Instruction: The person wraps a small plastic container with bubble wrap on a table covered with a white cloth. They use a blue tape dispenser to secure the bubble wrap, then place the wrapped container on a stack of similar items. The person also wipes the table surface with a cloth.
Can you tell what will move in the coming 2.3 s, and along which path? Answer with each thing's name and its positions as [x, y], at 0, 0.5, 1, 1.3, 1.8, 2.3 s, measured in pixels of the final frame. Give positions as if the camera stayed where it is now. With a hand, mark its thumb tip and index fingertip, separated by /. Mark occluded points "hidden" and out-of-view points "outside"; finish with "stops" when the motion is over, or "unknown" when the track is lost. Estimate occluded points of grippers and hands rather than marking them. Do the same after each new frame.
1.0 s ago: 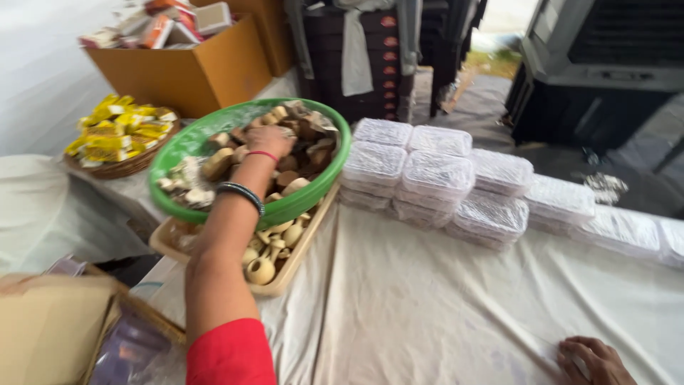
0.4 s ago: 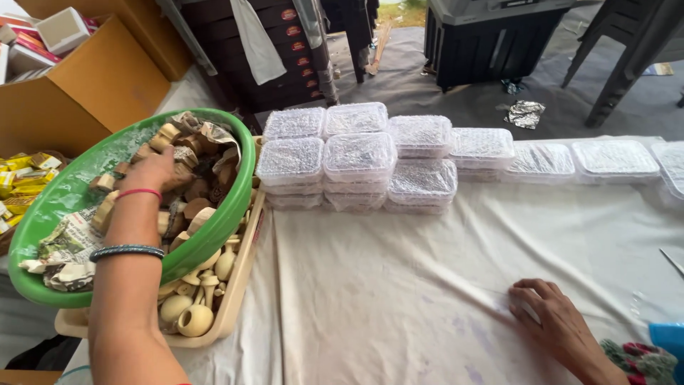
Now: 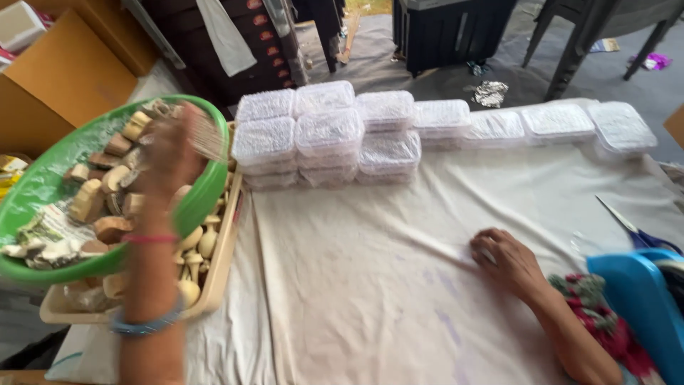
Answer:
carved wooden printing block: [204, 138] [439, 236] [449, 246] [445, 248] [436, 251] [432, 237]
red and green cloth: [598, 315] [570, 282] [487, 233] [438, 233] [454, 215] [473, 215]
left hand: [201, 123]/[206, 145] [422, 208]/[446, 231] [442, 222]/[458, 229] [426, 218]/[446, 222] [427, 220]/[443, 225] [422, 215]/[440, 224]
right hand: [476, 254]/[475, 244] [555, 313]/[569, 268] [475, 249]/[485, 232] [440, 262]/[437, 247] [447, 247]/[448, 231] [467, 227]/[468, 214]

